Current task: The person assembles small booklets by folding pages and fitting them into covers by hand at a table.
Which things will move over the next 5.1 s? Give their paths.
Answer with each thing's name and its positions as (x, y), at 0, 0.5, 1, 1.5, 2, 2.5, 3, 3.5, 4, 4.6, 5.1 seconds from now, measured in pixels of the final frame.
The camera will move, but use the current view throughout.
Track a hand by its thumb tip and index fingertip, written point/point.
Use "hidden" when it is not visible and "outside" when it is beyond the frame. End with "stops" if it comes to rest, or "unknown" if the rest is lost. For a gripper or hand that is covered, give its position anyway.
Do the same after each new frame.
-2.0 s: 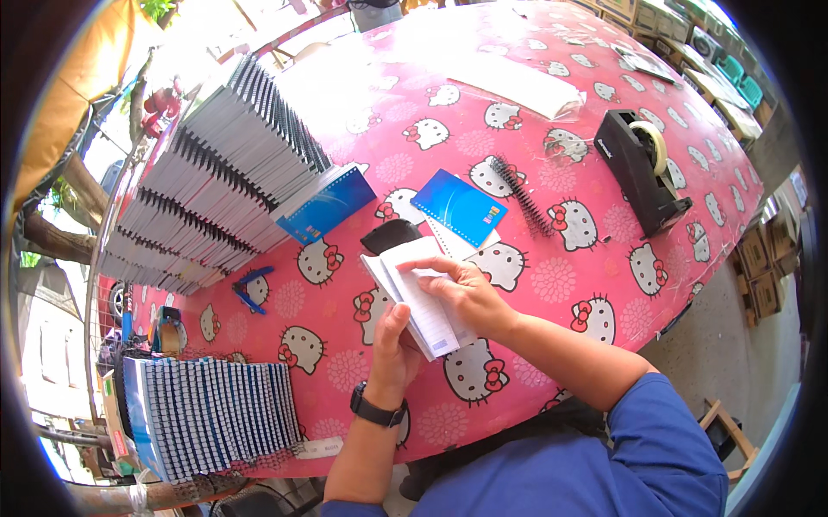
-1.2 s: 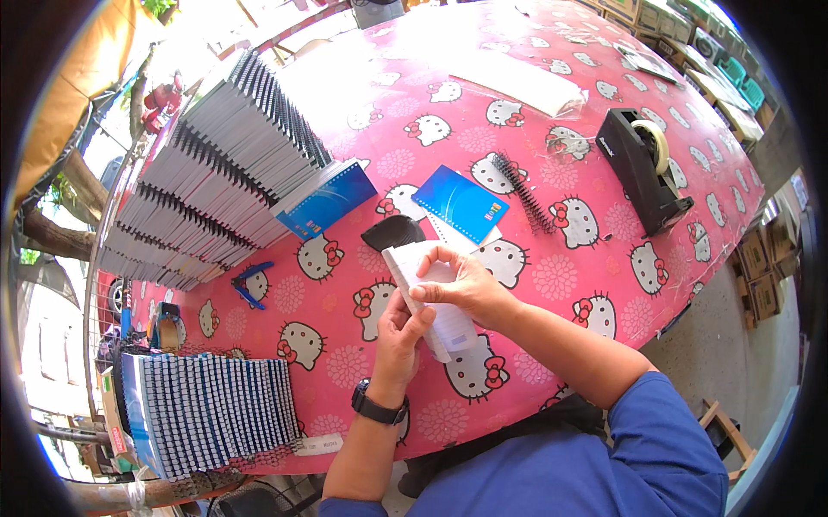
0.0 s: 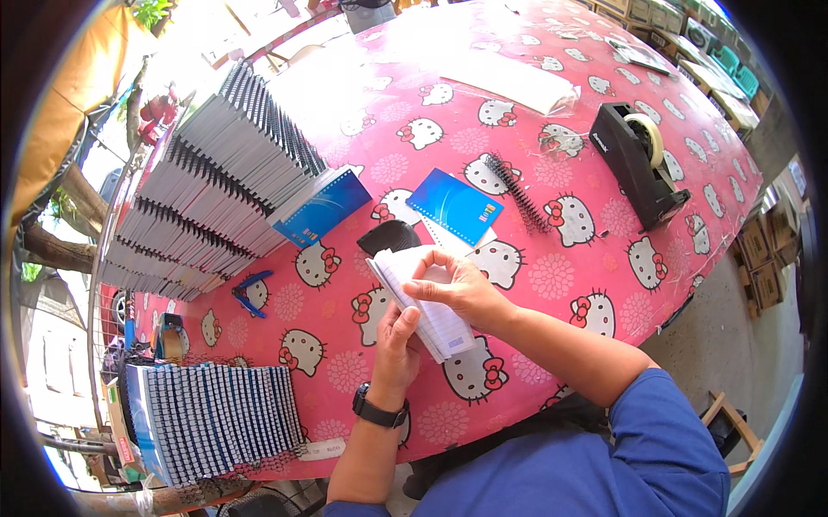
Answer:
left hand: (404, 307)/(419, 284) (403, 307)/(422, 288) (406, 307)/(417, 284) (421, 313)/(419, 286) (420, 313)/(419, 287) (414, 310)/(419, 285) (402, 306)/(420, 286) unknown

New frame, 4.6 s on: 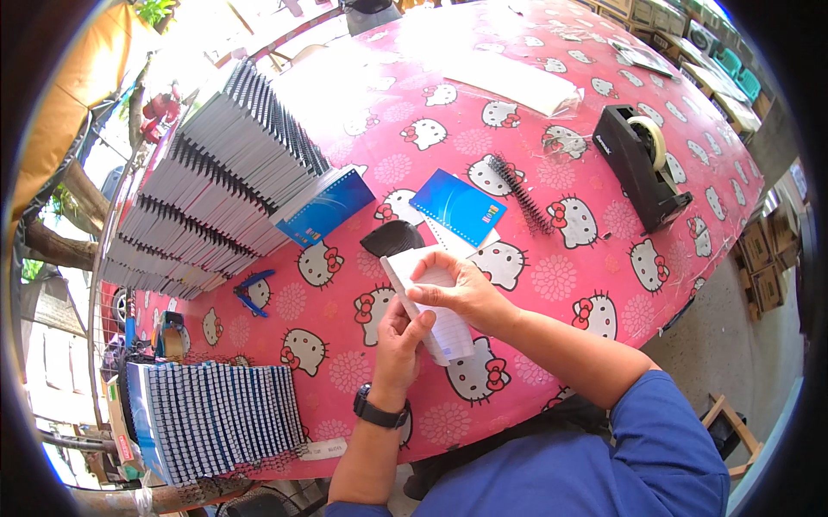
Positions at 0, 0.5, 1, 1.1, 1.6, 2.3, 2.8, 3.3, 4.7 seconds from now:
left hand: (423, 313)/(424, 288) (423, 312)/(423, 287) (419, 311)/(425, 286) (416, 310)/(423, 285) (419, 309)/(425, 288) (404, 304)/(425, 285) (399, 302)/(427, 286) (417, 315)/(430, 292) (422, 317)/(429, 297)

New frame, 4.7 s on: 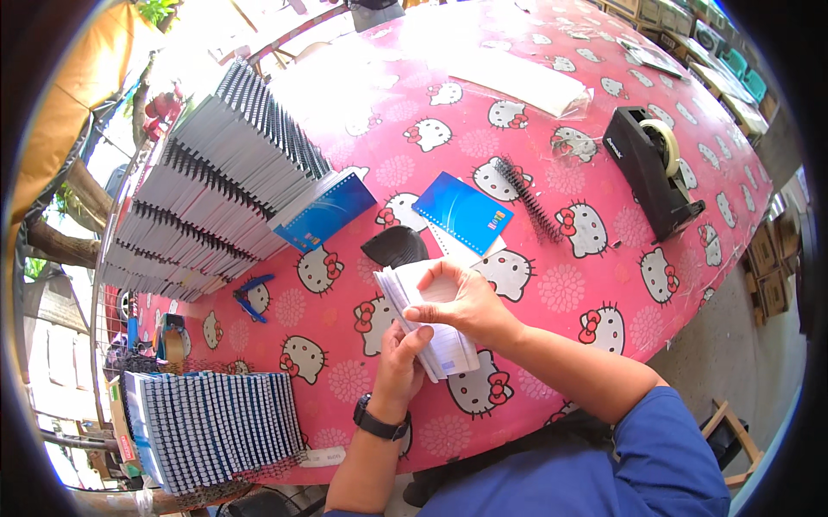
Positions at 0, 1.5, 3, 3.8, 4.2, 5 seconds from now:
left hand: (423, 328)/(432, 306) (439, 335)/(429, 301) (430, 331)/(428, 302) (419, 328)/(427, 301) (432, 329)/(427, 300) (433, 331)/(429, 301)

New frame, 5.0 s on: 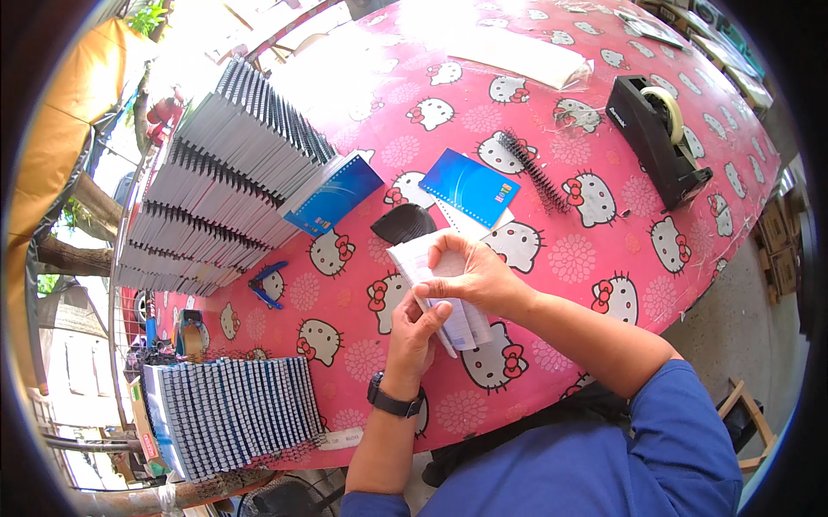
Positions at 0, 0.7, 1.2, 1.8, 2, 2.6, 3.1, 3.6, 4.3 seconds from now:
stack of white lined pages: (442, 288) (440, 289) (438, 285) (447, 289) (445, 291) (434, 293) (428, 275) (417, 277) (434, 260)
left hand: (444, 305)/(440, 277) (434, 303)/(442, 279) (437, 299)/(437, 274) (454, 303)/(446, 274) (450, 303)/(444, 276) (427, 297)/(437, 274) (380, 290)/(392, 251) (408, 279)/(388, 254) (433, 274)/(402, 252)
right hand: (417, 287)/(435, 268) (418, 286)/(436, 267) (442, 279)/(428, 266) (422, 292)/(436, 265) (420, 289)/(434, 266) (418, 283)/(430, 267) (434, 274)/(427, 257) (431, 268)/(423, 263) (450, 250)/(443, 247)

